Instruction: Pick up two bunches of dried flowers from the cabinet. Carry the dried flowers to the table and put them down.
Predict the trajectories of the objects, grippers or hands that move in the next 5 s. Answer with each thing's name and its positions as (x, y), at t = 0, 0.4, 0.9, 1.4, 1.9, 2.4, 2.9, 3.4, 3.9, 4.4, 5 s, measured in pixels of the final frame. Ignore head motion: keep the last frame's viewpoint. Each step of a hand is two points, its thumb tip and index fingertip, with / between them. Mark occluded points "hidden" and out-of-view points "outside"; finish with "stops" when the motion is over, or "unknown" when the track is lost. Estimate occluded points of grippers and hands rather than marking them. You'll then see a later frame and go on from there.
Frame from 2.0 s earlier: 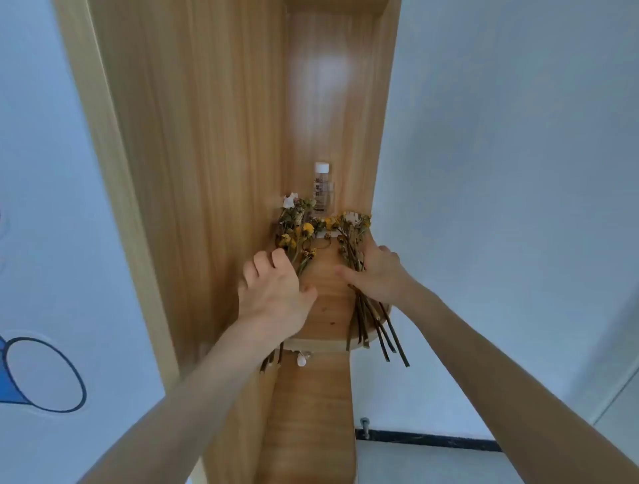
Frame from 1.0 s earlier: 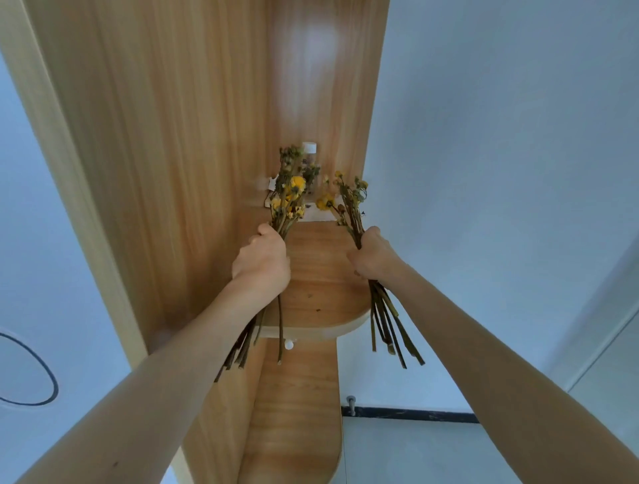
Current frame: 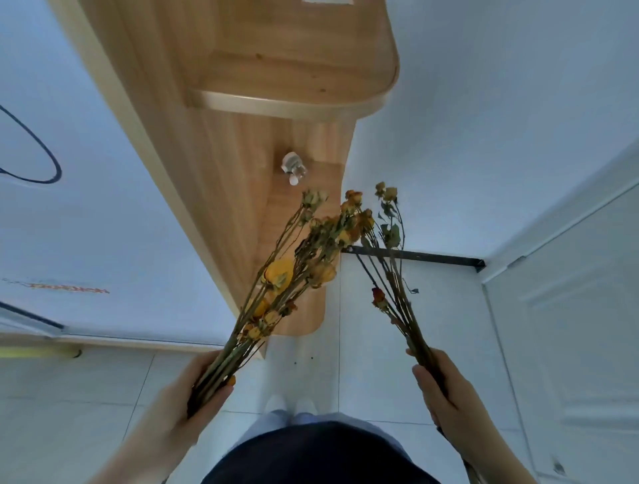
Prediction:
bunch of dried flowers with large yellow rose: (255, 324) (250, 346) (248, 353) (319, 396) outside outside outside hidden hidden hidden hidden
bunch of dried flowers with small orange buds: (411, 329) (377, 357) (384, 406) outside outside outside hidden hidden hidden hidden hidden
left hand: (230, 390)/(229, 360) (229, 393)/(233, 375) (225, 391)/(228, 379) (298, 424)/(303, 415) outside outside outside unknown
right hand: (413, 368)/(403, 354) (379, 379)/(377, 383) (380, 421)/(378, 423) outside outside outside unknown

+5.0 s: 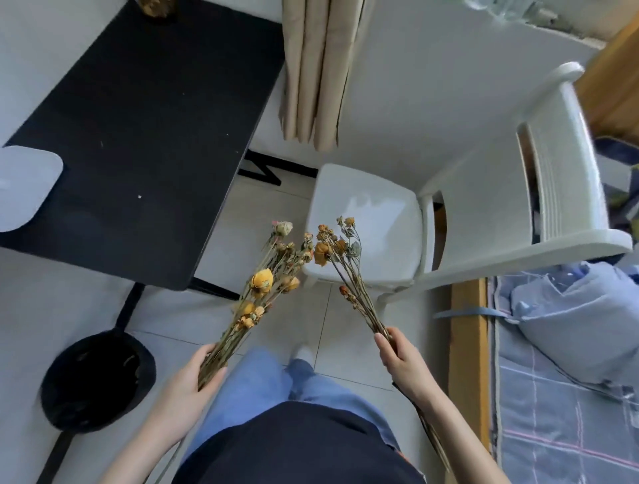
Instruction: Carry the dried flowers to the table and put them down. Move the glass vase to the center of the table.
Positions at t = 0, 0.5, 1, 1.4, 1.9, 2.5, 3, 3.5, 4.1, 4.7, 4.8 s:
bunch of dried flowers with large yellow rose: (238, 329) (212, 220) (131, 134) (121, 99) (179, 63) (197, 63) (192, 63) stops
bunch of dried flowers with small orange buds: (374, 321) (338, 214) (251, 97) (204, 53) (199, 29) (206, 55) (217, 59) (190, 47) stops
clear glass vase: (157, 6) (157, 6) (157, 6) (157, 6) (157, 6) (157, 6) (157, 6) (157, 6) outside outside outside
left hand: (227, 367)/(226, 346) (207, 244)/(206, 227) (134, 147)/(128, 137) (131, 99)/(123, 96) (190, 57)/(179, 57) (211, 55)/(183, 58) (192, 58)/(166, 63) (177, 3)/outside outside outside outside
right hand: (375, 334)/(377, 347) (337, 221)/(335, 227) (244, 99)/(243, 103) (193, 46)/(194, 55) (195, 20)/(195, 26) (198, 48)/(193, 50) (193, 38)/(192, 48) outside outside outside outside

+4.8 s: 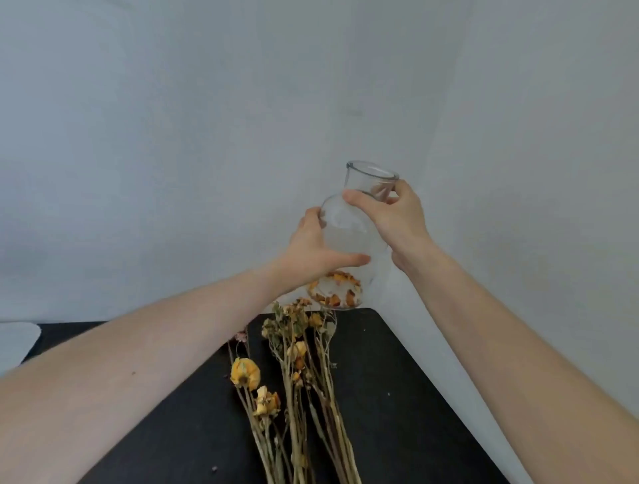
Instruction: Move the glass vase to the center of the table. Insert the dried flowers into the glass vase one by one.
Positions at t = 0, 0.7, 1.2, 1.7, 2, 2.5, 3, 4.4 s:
clear glass vase: (349, 239) (102, 402) (51, 460) (52, 455) (60, 456) stops
left hand: (369, 255)/(326, 209) (140, 438)/(89, 346) outside/(48, 394) outside/(43, 394) outside (265, 420)/(265, 418) (294, 415)/(283, 435) (274, 384)/(281, 402)
right hand: (344, 189)/(369, 186) (51, 327)/(126, 286) outside/(77, 348) outside/(96, 333) (123, 375)/(178, 331) (329, 380)/(331, 376) (325, 392)/(328, 394) (332, 380)/(339, 392)

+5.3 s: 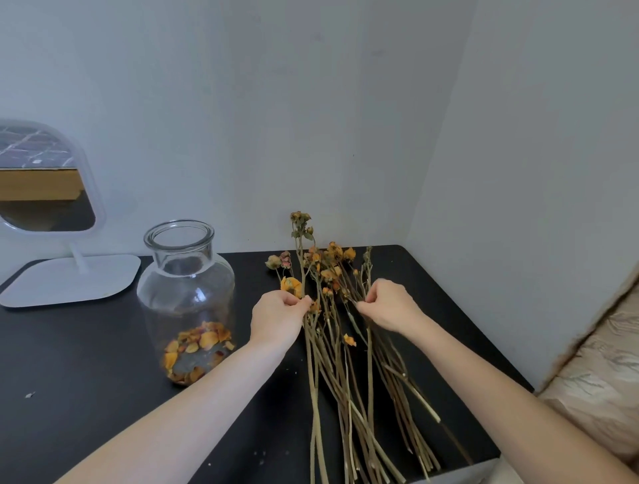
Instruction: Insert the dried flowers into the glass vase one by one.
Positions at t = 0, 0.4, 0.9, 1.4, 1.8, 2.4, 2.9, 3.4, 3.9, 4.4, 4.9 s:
branched dried stem with buds and leaves: (308, 334) (300, 334) (302, 328) (278, 226) outside outside (139, 126) (167, 198) (173, 195) stops
dried orange rose on curved stem: hidden (321, 343) (357, 326) (352, 243) (296, 127) (296, 15) (236, 118) (207, 197) (200, 196) stops
dried pale greenish rose stem: (316, 346) (316, 346) (316, 346) (316, 346) (316, 346) (316, 346) (316, 346) (316, 346) (316, 346) (316, 346) (312, 331)
left hand: (308, 292)/(310, 307) (302, 299)/(302, 310) (301, 292)/(303, 305) (279, 189)/(292, 204) outside outside (144, 135)/(156, 152) (179, 194)/(178, 204) (248, 307)/(244, 314) (313, 324)/(298, 349) (315, 318)/(309, 339)
right hand: (355, 303)/(363, 307) (303, 303)/(326, 309) (328, 268)/(327, 292) (349, 137)/(337, 162) outside/(310, 33) outside (253, 56)/(245, 88) (199, 167)/(201, 187) (249, 189)/(251, 197) (343, 303)/(342, 305) (325, 306)/(327, 315)

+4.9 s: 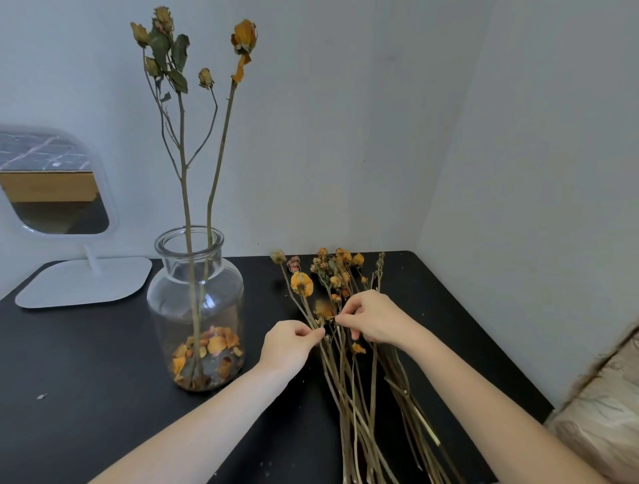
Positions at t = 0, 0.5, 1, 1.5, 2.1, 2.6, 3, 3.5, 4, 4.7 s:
dried pale greenish rose stem: (319, 339) (328, 327) (334, 312) (338, 302) (327, 295) (334, 233) (143, 50) outside (122, 141) (153, 202)
large dried yellow rose stem: (336, 354) (338, 352) (353, 337) (360, 332) (359, 316) (349, 267) (298, 217) (317, 87) (273, 169) (234, 198)
left hand: (323, 324)/(317, 346) (332, 317)/(335, 332) (331, 301)/(342, 315) (333, 291)/(349, 302) (321, 279)/(334, 297) (331, 244)/(346, 267) (165, 102)/(191, 136) outside (141, 153)/(164, 171) (183, 263)/(192, 224)
right hand: (334, 312)/(336, 321) (324, 306)/(329, 326) (353, 277)/(348, 292) (365, 270)/(355, 283) (381, 244)/(373, 255) (412, 186)/(400, 197) (378, 117)/(363, 129) (373, 46)/(355, 60) (349, 86)/(332, 97) (291, 120)/(276, 130)

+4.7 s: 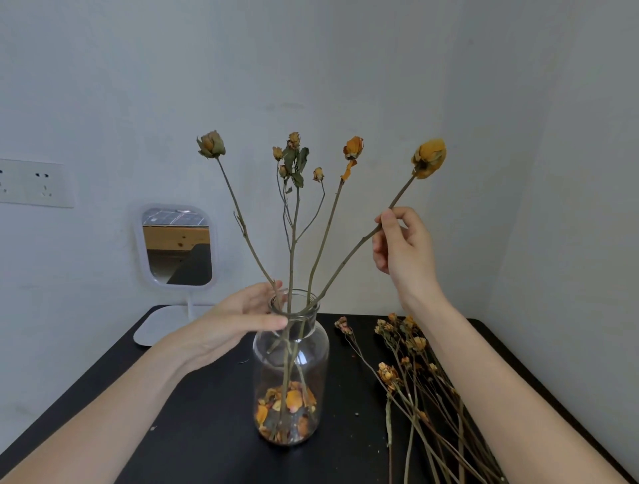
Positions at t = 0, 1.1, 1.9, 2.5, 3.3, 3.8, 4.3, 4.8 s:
large dried yellow rose stem: (337, 271) (332, 298) (337, 297) stops
dried pink rose stem: (399, 404) (399, 404) (399, 404) (418, 421) (408, 393) (432, 334) (289, 140) (289, 132)
dried stem with small orange buds: hidden hidden hidden hidden (454, 426) (443, 390) (416, 368) (404, 366)
left hand: (296, 323)/(294, 288) (328, 333)/(319, 307) (303, 430)/(311, 420) (397, 386)/(392, 404) (400, 364)/(405, 375) (428, 327)/(434, 345) (292, 159)/(306, 171) (292, 163)/(300, 178)
right hand: (385, 211)/(374, 219) (331, 266)/(331, 276) (385, 287)/(383, 285) (413, 407)/(423, 411) (431, 379)/(429, 391) (435, 327)/(430, 339) (414, 306)/(405, 313) (404, 303)/(396, 308)

